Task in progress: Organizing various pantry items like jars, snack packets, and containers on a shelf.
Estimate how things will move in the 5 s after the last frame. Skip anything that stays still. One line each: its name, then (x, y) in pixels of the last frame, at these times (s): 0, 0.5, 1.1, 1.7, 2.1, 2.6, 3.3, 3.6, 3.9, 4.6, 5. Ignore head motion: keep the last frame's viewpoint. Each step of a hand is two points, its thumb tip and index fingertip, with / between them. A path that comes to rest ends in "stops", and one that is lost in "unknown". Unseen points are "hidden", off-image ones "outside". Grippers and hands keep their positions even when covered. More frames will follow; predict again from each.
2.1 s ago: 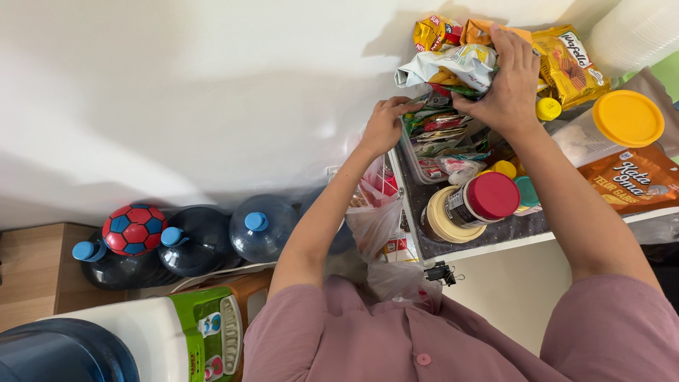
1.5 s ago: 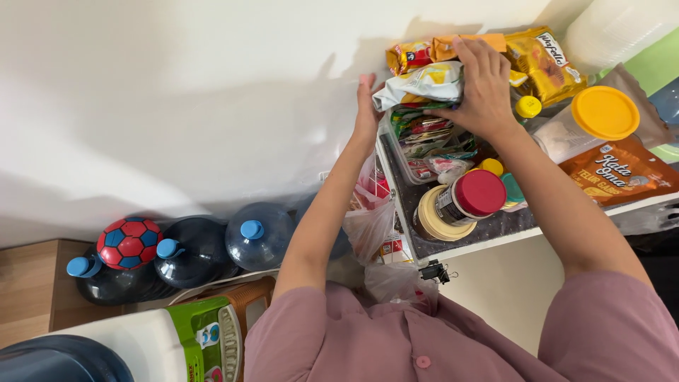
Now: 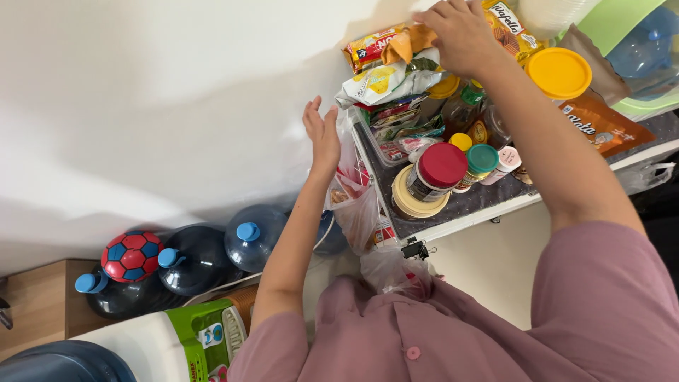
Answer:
small jar with green lid: (476, 166) (476, 166) (466, 167) (449, 167) (449, 171) (456, 176) (448, 177) stops
small white spice bottle: (503, 163) (503, 163) (503, 163) (503, 163) (503, 163) (485, 172) (468, 175) stops
honey squeeze bottle: (490, 127) (490, 127) (490, 127) (490, 127) (490, 127) (490, 127) (490, 127) (490, 127) (490, 127) (492, 136) (509, 140)
left hand: (331, 109)/(320, 97) (370, 164)/(372, 150) (439, 209)/(398, 172) (475, 225)/(471, 208) (480, 215)/(471, 201) (464, 213)/(467, 200) (459, 218)/(451, 199) (467, 226)/(463, 211) (482, 220)/(481, 204) (481, 202)/(481, 176) (482, 203)/(480, 177)
right hand: (437, 41)/(415, 15) (531, 113)/(544, 149) (451, 194)/(471, 187) (440, 191)/(461, 183) (454, 202)/(465, 187) (471, 192)/(487, 171) (465, 196)/(478, 169) (528, 178)/(538, 176) (494, 158)/(513, 147) (493, 145)/(502, 130) (503, 166)/(519, 159)

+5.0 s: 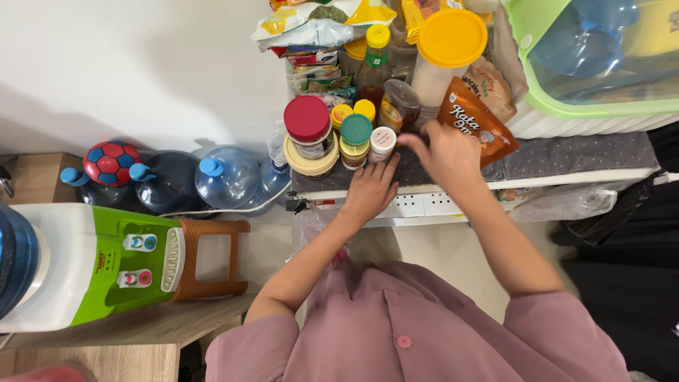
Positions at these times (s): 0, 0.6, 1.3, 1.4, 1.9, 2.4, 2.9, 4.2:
orange Kata Oma snack pouch: (475, 124) (471, 134) (459, 155) (470, 174) (451, 137) (441, 143) stops
left hand: (398, 182)/(399, 154) (428, 176)/(420, 142) (431, 190)/(418, 155) (437, 198)/(427, 168) (435, 185)/(430, 149) (440, 211)/(442, 179) (432, 218)/(429, 188) (510, 345)/(499, 329)
right hand: (403, 141)/(429, 139) (480, 158)/(479, 160) (477, 152)/(472, 155) (467, 153)/(470, 154) (470, 137)/(466, 140) (463, 167)/(487, 145) (477, 202)/(477, 192) (625, 297)/(617, 305)

